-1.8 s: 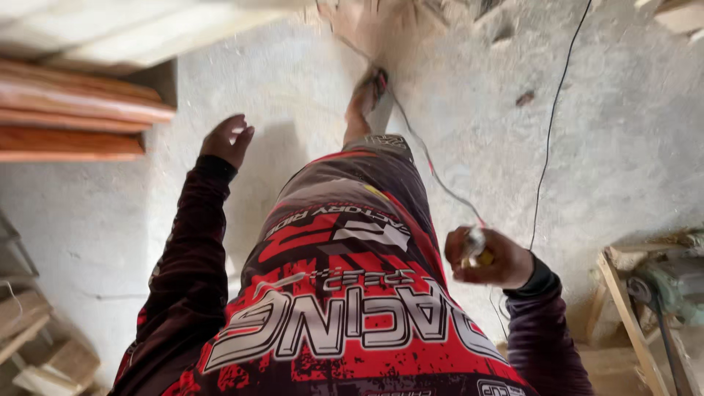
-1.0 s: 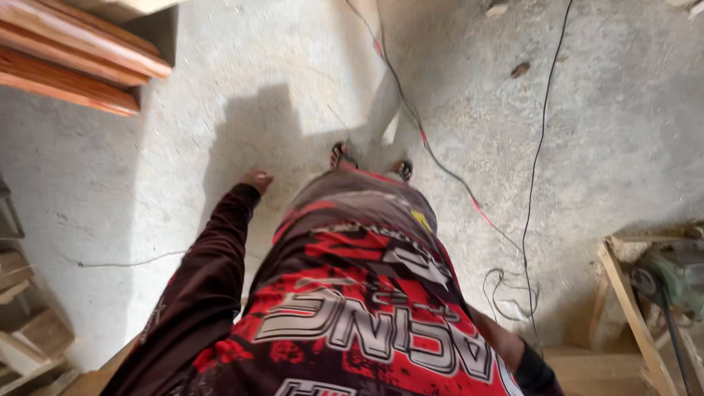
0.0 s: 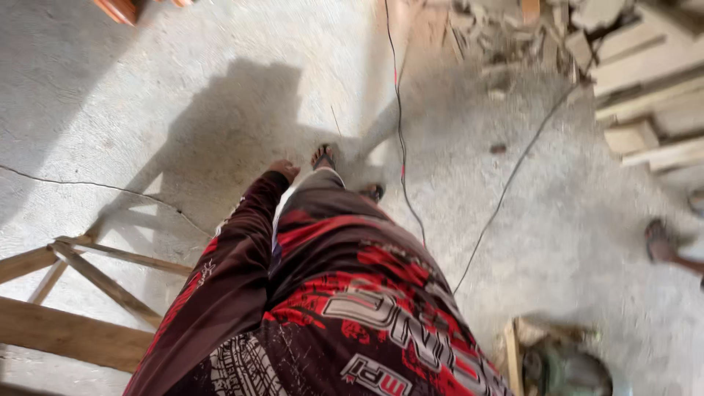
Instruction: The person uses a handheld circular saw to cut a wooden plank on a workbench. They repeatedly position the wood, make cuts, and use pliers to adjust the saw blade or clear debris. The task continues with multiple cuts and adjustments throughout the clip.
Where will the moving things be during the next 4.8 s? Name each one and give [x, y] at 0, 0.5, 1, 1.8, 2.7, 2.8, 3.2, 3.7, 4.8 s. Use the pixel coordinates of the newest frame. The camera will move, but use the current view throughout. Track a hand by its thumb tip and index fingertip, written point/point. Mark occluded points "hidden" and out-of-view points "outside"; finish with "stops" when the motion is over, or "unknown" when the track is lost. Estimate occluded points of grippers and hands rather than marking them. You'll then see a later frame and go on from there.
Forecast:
yellow-handled pliers: hidden hidden [477, 72] outside outside outside outside outside outside
left hand: [305, 163]/[294, 162] [294, 146]/[282, 144] [313, 41]/[308, 44] outside outside outside outside outside outside
right hand: [447, 343]/[440, 322] [453, 313]/[446, 290] [471, 74]/[460, 67] outside outside outside outside outside outside

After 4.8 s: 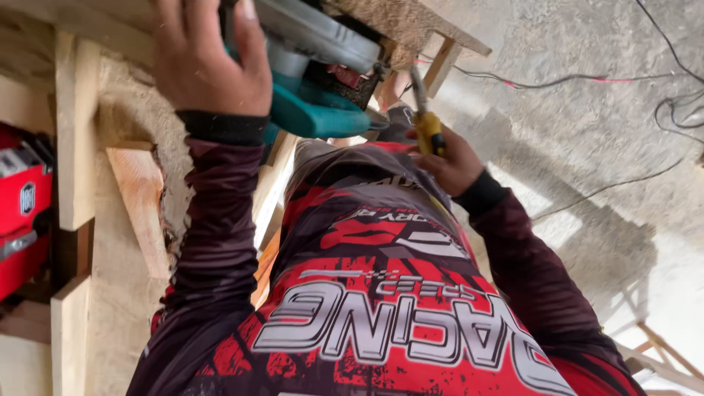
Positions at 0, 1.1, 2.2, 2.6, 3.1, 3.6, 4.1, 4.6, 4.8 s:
yellow-handled pliers: [426, 121] outside outside outside [95, 102] outside [164, 62] [180, 48] [178, 49]
teal circular saw: [303, 75] [245, 43] [236, 40] [225, 37] [128, 51] [205, 28] [216, 24] stops
left hand: [238, 16]/outside [327, 41]/[327, 52] [336, 48]/[323, 50] [328, 41]/[313, 50] [164, 101]/[122, 57] [101, 101]/[63, 63] [189, 89]/[174, 57] [209, 84]/[192, 42] [215, 85]/[193, 33]
right hand: [418, 157]/[414, 123] outside outside outside [224, 109]/[133, 47] [290, 152]/[250, 140] [289, 131]/[265, 131] [296, 133]/[268, 133] [297, 134]/[271, 134]

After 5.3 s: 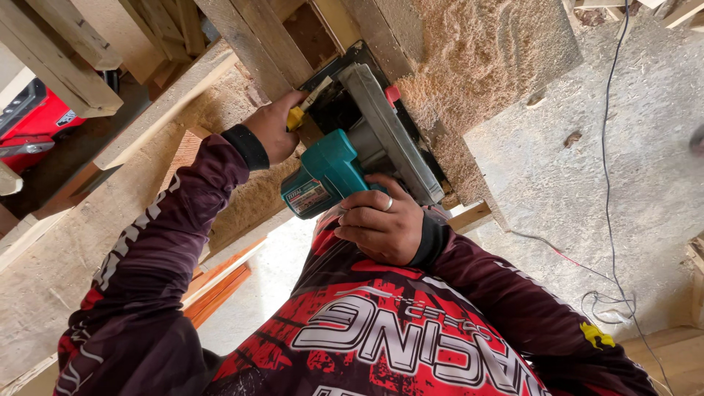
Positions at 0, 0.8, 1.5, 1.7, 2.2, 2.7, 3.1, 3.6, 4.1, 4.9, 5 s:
yellow-handled pliers: [298, 113] [251, 116] hidden hidden hidden hidden [255, 165] stops
teal circular saw: [352, 148] [360, 155] [353, 153] [357, 151] [361, 150] [357, 138] [368, 146] [368, 145] [368, 145] [364, 142] [363, 139]
left hand: [297, 132]/[304, 95] [245, 143]/[246, 105] [316, 72]/[318, 53] [321, 72]/[328, 53] [339, 48]/[334, 40] [315, 45]/[315, 35] [306, 130]/[300, 97] [345, 128]/[314, 92] [344, 125]/[311, 87] [329, 114]/[297, 82] [327, 114]/[296, 81]
right hand: [352, 237]/[339, 230] [352, 234]/[338, 231] [441, 209]/[439, 197] [430, 209]/[434, 192] [420, 195]/[442, 179] [418, 183]/[432, 178] [417, 184]/[428, 176] [418, 182]/[432, 174] [417, 180]/[431, 170] [415, 174]/[418, 179] [414, 175]/[422, 176]

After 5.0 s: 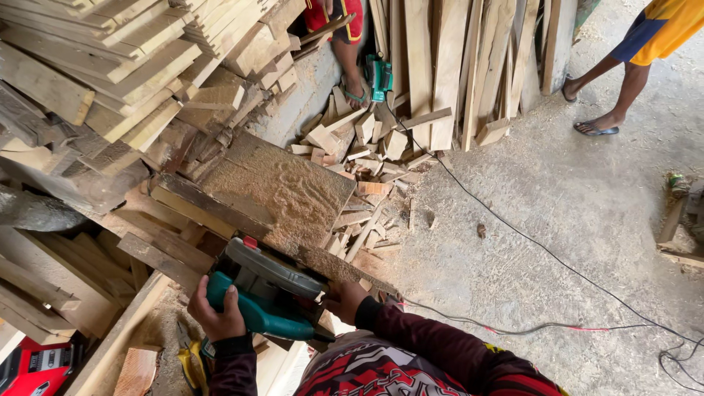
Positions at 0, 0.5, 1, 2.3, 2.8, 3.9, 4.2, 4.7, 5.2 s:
left hand: [231, 287]/[205, 278] [230, 289]/[205, 281] [228, 282]/[200, 276] [223, 284]/[195, 283] [232, 284]/[227, 275] [224, 282]/[200, 283] [226, 283]/[201, 284] [225, 283]/[200, 283] [226, 281]/[212, 278]
right hand: [324, 304]/[332, 303] [326, 308]/[331, 295] [329, 301]/[328, 286] [331, 306]/[330, 295] [332, 311]/[330, 306] [328, 295]/[329, 308] [324, 311]/[333, 295] stops

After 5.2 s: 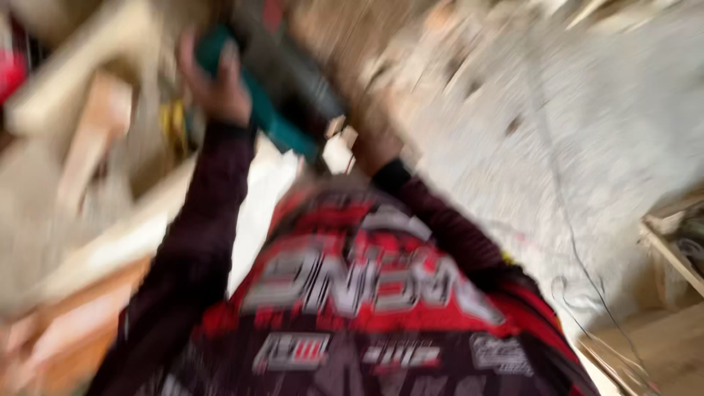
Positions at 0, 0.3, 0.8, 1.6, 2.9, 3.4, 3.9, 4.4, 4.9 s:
teal circular saw: [269, 79] [275, 97] [275, 94] [274, 93] [270, 89] [271, 84] [272, 81] [268, 88] [263, 82]
left hand: [233, 44]/[214, 29] [227, 46]/[189, 25] [225, 48]/[188, 29] [226, 51]/[192, 31] [228, 55]/[193, 35] [234, 50]/[200, 31] [227, 51]/[193, 34] [219, 58]/[189, 39] [186, 10]/[194, 6]
right hand: [348, 138]/[349, 127] [345, 156]/[338, 149] [329, 154]/[323, 153] [320, 154]/[327, 167] [335, 143]/[355, 136] [344, 134]/[356, 138] [338, 138]/[352, 135] [335, 143]/[348, 135] [339, 144]/[346, 129]

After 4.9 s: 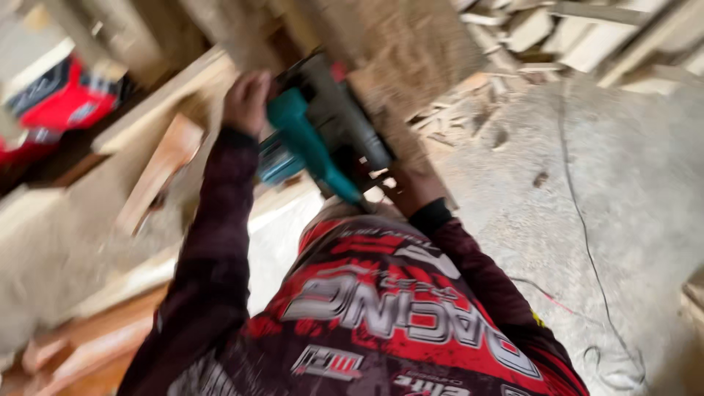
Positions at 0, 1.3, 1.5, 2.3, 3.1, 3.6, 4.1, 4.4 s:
left hand: [270, 72]/[274, 68] [297, 60]/[303, 64] [298, 62]/[285, 72] [285, 66]/[290, 63] [287, 65]/[288, 74] [286, 71]/[293, 76] [285, 75]/[294, 75] [276, 81]/[286, 75]

